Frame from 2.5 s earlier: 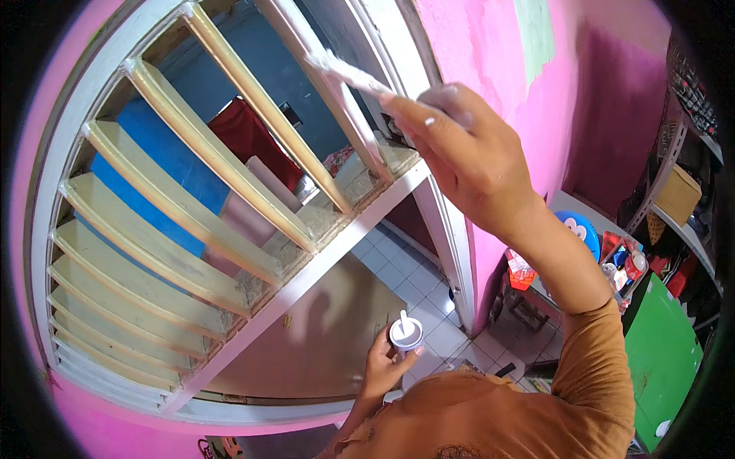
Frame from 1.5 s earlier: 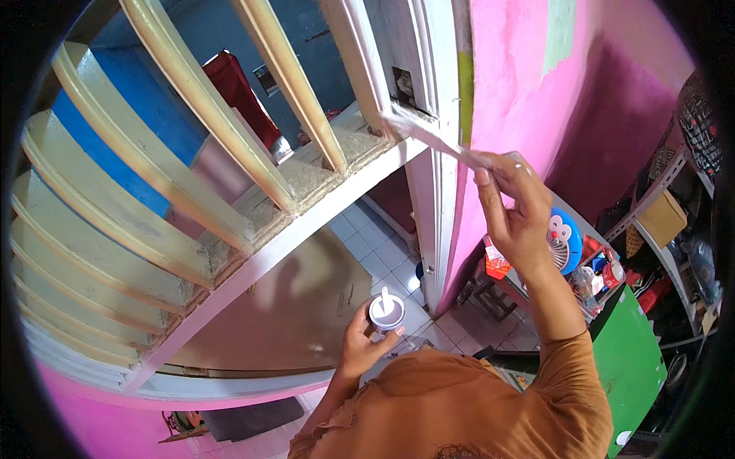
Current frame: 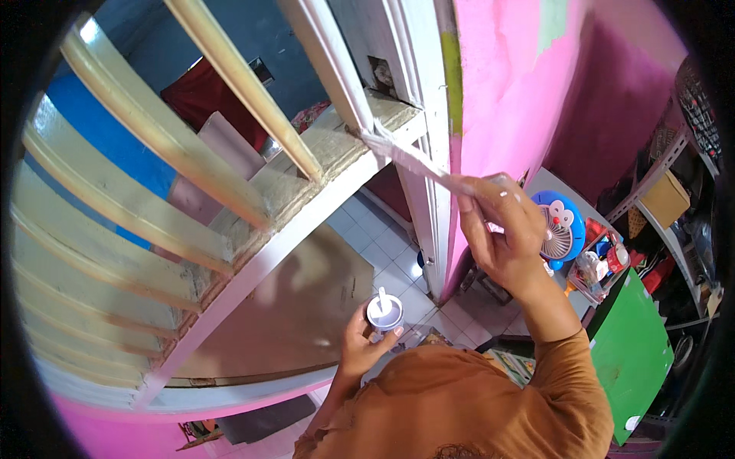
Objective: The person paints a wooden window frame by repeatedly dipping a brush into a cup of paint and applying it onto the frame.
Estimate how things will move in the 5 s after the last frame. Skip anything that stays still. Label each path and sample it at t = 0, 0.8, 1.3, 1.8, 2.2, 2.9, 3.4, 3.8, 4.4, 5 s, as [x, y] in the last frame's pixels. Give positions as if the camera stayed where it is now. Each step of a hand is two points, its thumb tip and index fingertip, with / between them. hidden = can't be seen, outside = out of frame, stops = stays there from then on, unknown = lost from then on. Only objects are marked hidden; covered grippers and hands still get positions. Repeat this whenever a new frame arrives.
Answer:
paintbrush coated in white paint: [423, 168] [444, 139] [438, 153] [448, 164] [438, 152] [469, 80] outside hidden hidden hidden
right hand: [462, 198]/[458, 176] [477, 165]/[471, 146] [478, 181]/[473, 164] [488, 192]/[484, 172] [480, 185]/[479, 168] [523, 133]/[516, 106] outside unknown

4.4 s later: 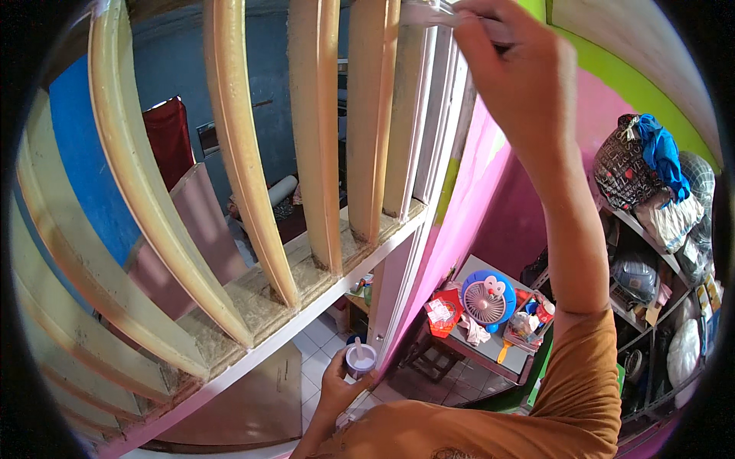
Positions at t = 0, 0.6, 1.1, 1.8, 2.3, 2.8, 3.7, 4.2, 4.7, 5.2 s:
paintbrush coated in white paint: [446, 18] [449, 11] [459, 36] [444, 60] [435, 44] [435, 61] [434, 96] [456, 139] [432, 305] [411, 325]
small paint cup with stirrer: [361, 360] [363, 361] [361, 364] [362, 369] [360, 369] [361, 369] [362, 372] [369, 360] [379, 338] [386, 339]
left hand: [376, 373]/[358, 347] [378, 375]/[359, 348] [378, 377]/[358, 351] [378, 381]/[359, 356] [378, 381]/[358, 356] [377, 382]/[359, 357] [376, 384]/[358, 359] [384, 373]/[367, 345] [391, 353]/[371, 320] [399, 355]/[381, 321]
right hand: [477, 12]/[479, 14] outside/[470, 0] [484, 13]/[490, 15] [467, 44]/[474, 38] [460, 53]/[472, 51] [450, 17]/[472, 34] [449, 118]/[453, 105] [484, 149]/[477, 136] [473, 297]/[461, 290] [433, 323]/[423, 315]

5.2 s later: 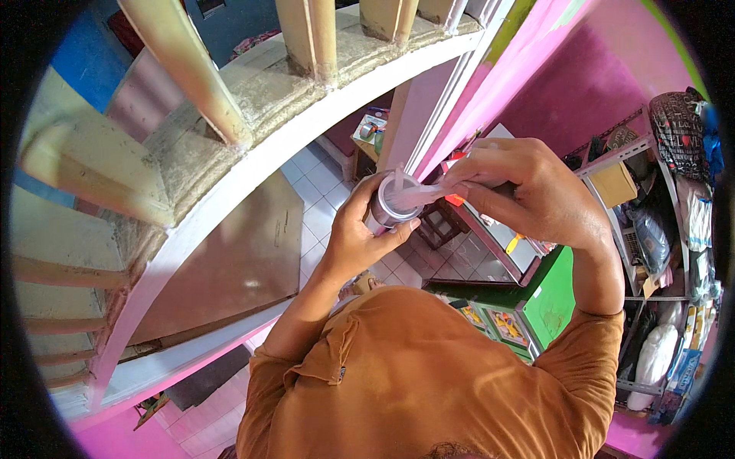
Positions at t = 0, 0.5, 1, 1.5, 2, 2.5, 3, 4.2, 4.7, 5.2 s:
paintbrush coated in white paint: [439, 190] [473, 168] [469, 169] [507, 138] [566, 28] hidden outside hidden hidden outside
small paint cup with stirrer: [396, 201] [399, 191] [413, 173] [438, 146] [452, 140] [406, 216] [387, 231] [376, 238] [375, 238] [368, 239]
left hand: [410, 225]/[393, 174] [417, 216]/[398, 167] [427, 196]/[409, 144] [454, 173]/[436, 122] [469, 171]/[447, 115] [425, 239]/[406, 189] [405, 253]/[386, 211] [393, 260]/[372, 214] [391, 261]/[370, 216] [386, 259]/[367, 221]
right hand: [472, 194]/[460, 179] [512, 163]/[497, 160] [517, 177]/[499, 175] [557, 157]/[535, 150] [618, 69]/[591, 51] unknown

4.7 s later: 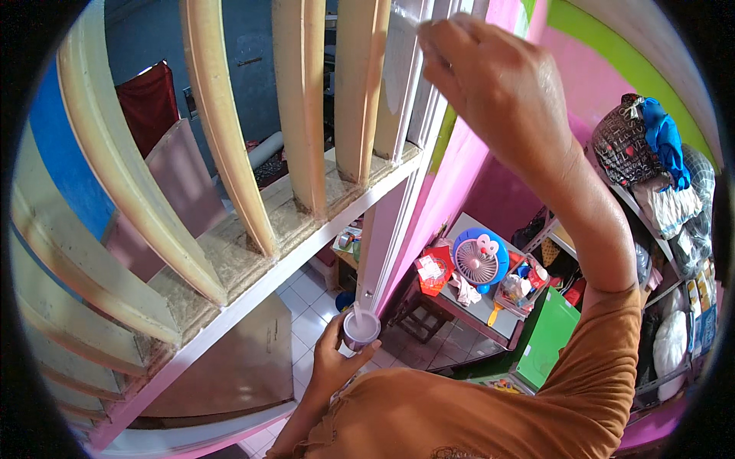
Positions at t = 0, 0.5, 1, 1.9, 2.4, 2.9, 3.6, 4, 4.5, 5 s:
paintbrush coated in white paint: [413, 22] [402, 115] [404, 139] [441, 82] [456, 18] outside outside outside [402, 128] [397, 134]
right hand: [440, 65]/[441, 51] [432, 156]/[428, 143] [436, 181]/[429, 164] [469, 122]/[473, 109] [481, 62]/[491, 54] [471, 4]/outside outside outside [433, 168]/[434, 157] [424, 175]/[416, 158]

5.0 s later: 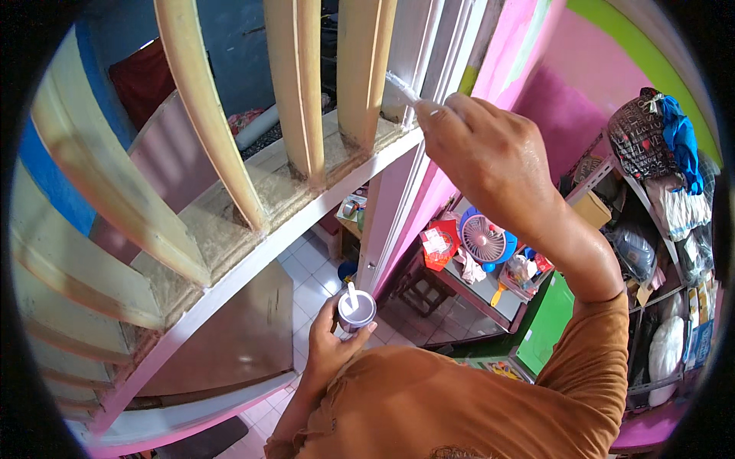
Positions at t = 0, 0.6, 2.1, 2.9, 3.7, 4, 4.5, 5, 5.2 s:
paintbrush coated in white paint: [411, 95] [423, 108] [438, 113] outside outside outside outside outside outside
right hand: [440, 143]/[432, 123] [463, 160]/[457, 137] [475, 150]/[475, 133] outside outside outside outside outside outside

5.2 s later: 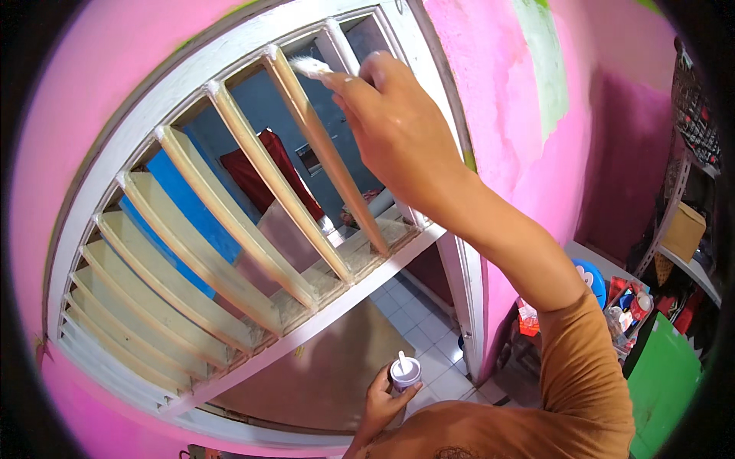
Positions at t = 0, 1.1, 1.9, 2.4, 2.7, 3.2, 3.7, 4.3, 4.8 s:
paintbrush coated in white paint: [319, 72] [364, 35] [370, 30] [325, 84] [310, 62] [310, 63] [309, 57] [312, 68] [330, 73]
right hand: [352, 110]/[336, 78] [395, 63]/[383, 40] [414, 51]/[399, 32] [360, 104]/[345, 86] [334, 97]/[332, 85] [329, 101]/[330, 89] [334, 88]/[328, 72] [327, 77]/[332, 71] [348, 81]/[351, 73]

